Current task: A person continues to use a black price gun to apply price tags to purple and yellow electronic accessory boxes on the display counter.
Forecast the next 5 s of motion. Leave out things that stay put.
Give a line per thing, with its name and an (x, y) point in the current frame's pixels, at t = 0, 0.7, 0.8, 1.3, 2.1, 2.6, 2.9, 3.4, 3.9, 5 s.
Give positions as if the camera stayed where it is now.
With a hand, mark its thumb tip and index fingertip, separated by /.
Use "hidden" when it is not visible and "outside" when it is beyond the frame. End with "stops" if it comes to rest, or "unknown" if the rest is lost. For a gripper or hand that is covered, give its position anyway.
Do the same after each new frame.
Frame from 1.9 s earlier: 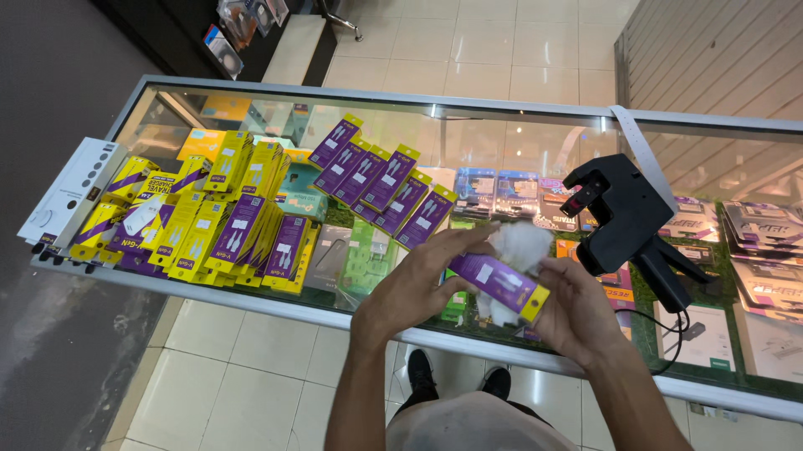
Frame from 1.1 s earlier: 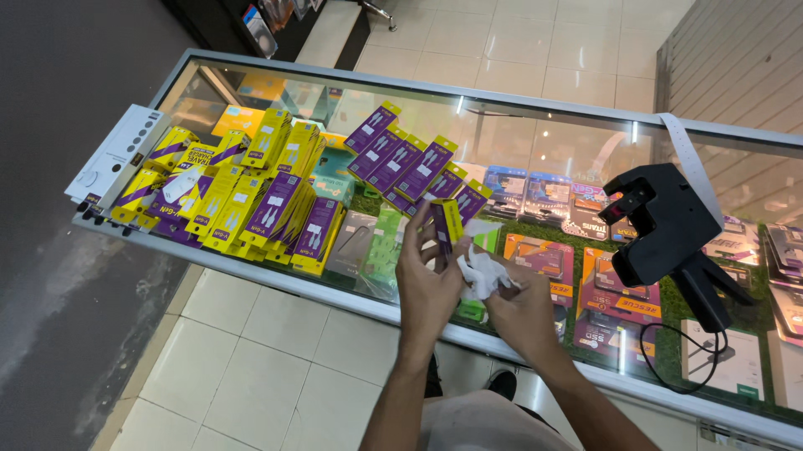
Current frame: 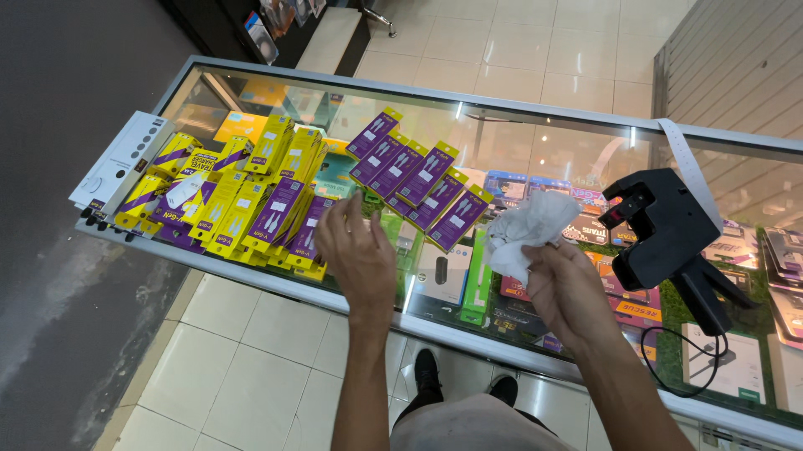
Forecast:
crumpled white tissue: (528, 231) (592, 226) (564, 257) (595, 262) (594, 251) (558, 240) (522, 267) (595, 255) (580, 291) (545, 291)
purple and yellow cable box: (427, 174) (555, 215) (551, 209) (564, 227) (541, 239) (532, 262) (563, 235) (554, 243) (541, 263) (518, 236)
left hand: (371, 216)/(363, 194) (574, 231)/(556, 203) (560, 220)/(551, 201) (576, 240)/(565, 225) (551, 256)/(529, 201) (536, 266)/(532, 217) (547, 273)/(518, 222) (567, 261)/(547, 225) (531, 275)/(536, 203) (537, 253)/(494, 200)
right hand: (526, 242)/(521, 219) (559, 240)/(555, 225) (533, 269)/(533, 249) (558, 272)/(564, 253) (587, 252)/(570, 239) (571, 273)/(542, 235) (562, 314)/(510, 262) (555, 269)/(562, 238) (605, 261)/(574, 250) (536, 287)/(533, 271)

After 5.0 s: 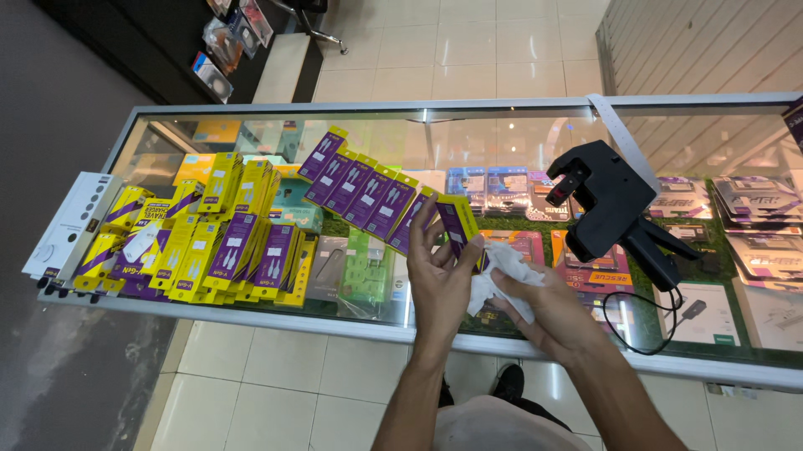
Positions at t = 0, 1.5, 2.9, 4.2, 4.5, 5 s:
crumpled white tissue: (502, 278) (463, 212) (492, 220) (495, 229) (494, 228) (488, 230)
purple and yellow cable box: (460, 231) (458, 243) (264, 252) stops
purple and yellow cable box: (412, 219) (412, 219) (420, 214) (475, 193) (477, 190) (471, 181)
left hand: (480, 244)/(433, 200) (456, 271)/(415, 199) (426, 230)/(403, 208) (468, 212)/(465, 186) (470, 213)/(472, 184) (470, 207)/(464, 177)
right hand: (492, 275)/(490, 261) (500, 275)/(451, 246) (502, 237)/(505, 206) (499, 276)/(483, 242) (493, 272)/(489, 228) (488, 269)/(484, 226)

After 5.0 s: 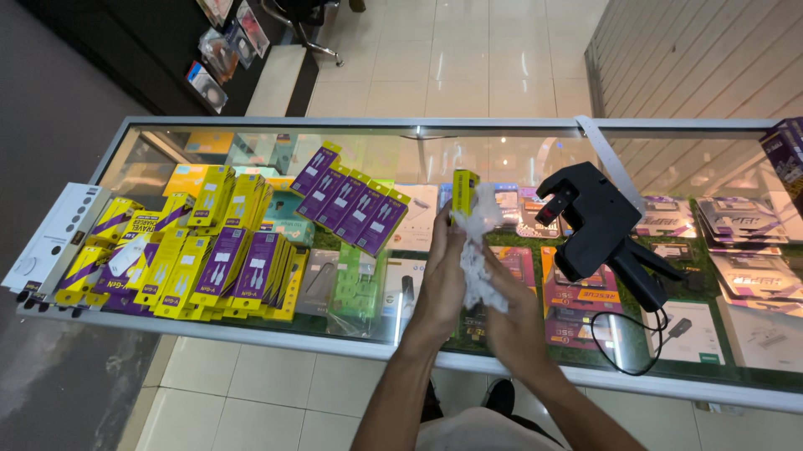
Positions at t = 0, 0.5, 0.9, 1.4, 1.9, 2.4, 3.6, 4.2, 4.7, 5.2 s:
crumpled white tissue: (479, 248) (497, 231) (493, 255) (521, 243) (476, 253) (484, 253) (489, 281) (523, 232) (476, 272) (525, 256)
purple and yellow cable box: (463, 200) (481, 221) (476, 225) (501, 257) (492, 232) (483, 249) (458, 223) (485, 240) (247, 260) (241, 268)
left hand: (462, 227)/(457, 197) (473, 253)/(473, 223) (471, 254)/(470, 210) (488, 282)/(496, 241) (472, 285)/(466, 235) (477, 269)/(441, 214) (459, 247)/(422, 212) (487, 271)/(442, 225) (260, 272)/(248, 266) (407, 239)/(390, 220)
right hand: (480, 288)/(476, 245) (506, 264)/(493, 208) (497, 302)/(486, 247) (527, 236)/(511, 206) (482, 265)/(472, 243) (497, 267)/(477, 241) (478, 288)/(475, 263) (503, 253)/(509, 229) (498, 296)/(482, 252) (541, 253)/(536, 226)

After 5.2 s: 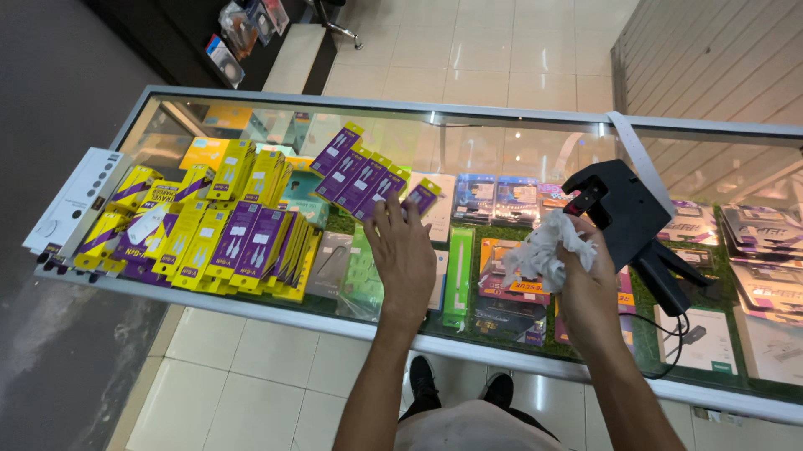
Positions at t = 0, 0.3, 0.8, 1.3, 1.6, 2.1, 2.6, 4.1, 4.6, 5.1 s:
crumpled white tissue: (547, 251) (541, 234) (522, 201) (536, 212) (549, 201) (556, 215) (564, 223) (441, 307) (376, 208) (341, 178)
purple and yellow cable box: (418, 202) (475, 230) (507, 235) (516, 210) (521, 232) (519, 226) (496, 214) (407, 244) (293, 175) (271, 181)
purple and yellow cable box: (340, 174) (340, 174) (340, 174) (340, 174) (340, 174) (340, 174) (340, 174) (340, 174) (340, 174) (359, 176)
left hand: (427, 227)/(410, 206) (485, 245)/(467, 217) (505, 235)/(509, 227) (507, 233)/(512, 219) (513, 245)/(516, 226) (514, 249)/(515, 226) (496, 237)/(467, 199) (427, 244)/(380, 208) (321, 168)/(308, 142) (319, 159)/(315, 149)
right hand: (565, 249)/(560, 221) (552, 257)/(551, 211) (531, 238)/(522, 199) (532, 241)/(530, 199) (558, 236)/(547, 199) (566, 229)/(544, 200) (595, 237)/(569, 210) (428, 295)/(434, 267) (357, 235)/(363, 188) (330, 212)/(321, 152)

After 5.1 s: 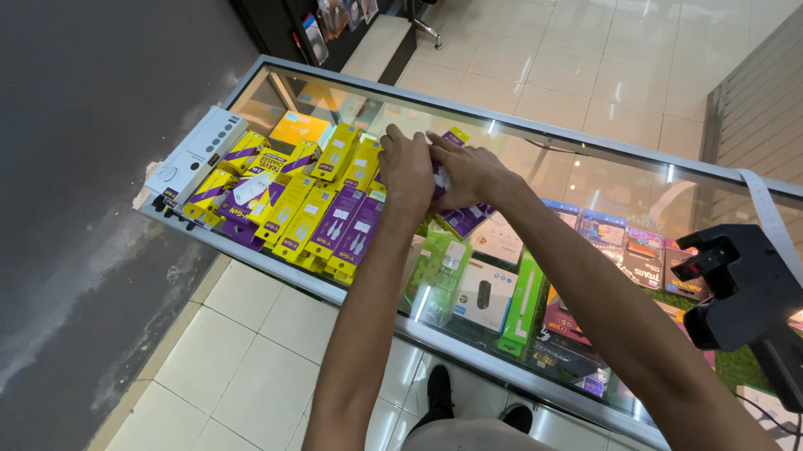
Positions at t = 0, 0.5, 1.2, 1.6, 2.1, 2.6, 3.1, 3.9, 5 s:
crumpled white tissue: (440, 182) (492, 189) (588, 215) (630, 248) (592, 271) (630, 287) (634, 279) (661, 264) (635, 283)
purple and yellow cable box: (383, 173) (385, 181) (409, 182) stops
purple and yellow cable box: (465, 215) (503, 234) (532, 250) (549, 262) (602, 244) (613, 270) (611, 275) (653, 279) (606, 290)
purple and yellow cable box: (447, 194) (496, 211) (548, 227) stops
purple and yellow cable box: (468, 184) (484, 190) (526, 204) stops
purple and yellow cable box: (448, 143) (492, 160) (541, 179) stops
left hand: (420, 158)/(418, 147) (409, 160)/(408, 161) (529, 267)/(520, 209) (560, 283)/(540, 249) (597, 282)/(593, 251) (611, 292)/(607, 269) (593, 291)/(594, 247) (618, 308)/(617, 259) (586, 304)/(556, 252)
right hand: (424, 213)/(425, 152) (466, 215)/(477, 155) (580, 226)/(592, 181) (644, 264)/(652, 232) (586, 303)/(604, 264) (641, 307)/(633, 274) (643, 285)/(628, 275) (614, 311)/(592, 287) (638, 308)/(638, 259)

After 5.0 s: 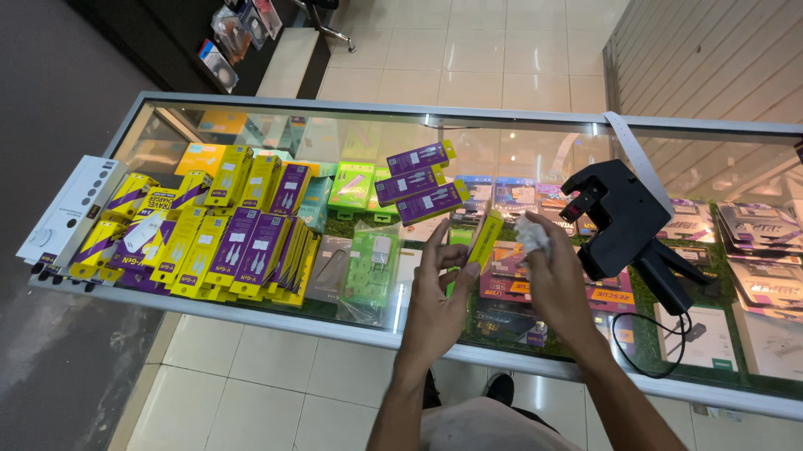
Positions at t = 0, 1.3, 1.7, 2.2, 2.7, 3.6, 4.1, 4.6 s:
crumpled white tissue: (531, 234) (467, 271) (472, 269) (492, 262) (499, 255) (546, 210) (541, 216) (551, 222)
purple and yellow cable box: (481, 248) (404, 217) (289, 167) (283, 181) stops
purple and yellow cable box: (409, 184) (409, 184) (409, 184) (409, 184) (396, 191) (516, 217) (515, 224) (495, 216)
left hand: (473, 265)/(444, 223) (421, 226)/(417, 187) (307, 181)/(298, 144) (376, 193)/(380, 161) (375, 221)/(378, 188) (502, 246)/(504, 203) (495, 255)/(503, 209) (470, 247)/(468, 196)
right hand: (538, 256)/(529, 212) (466, 285)/(458, 246) (461, 258)/(456, 231) (488, 248)/(472, 240) (491, 273)/(507, 224) (554, 225)/(560, 182) (541, 241)/(544, 207) (544, 227)/(559, 190)

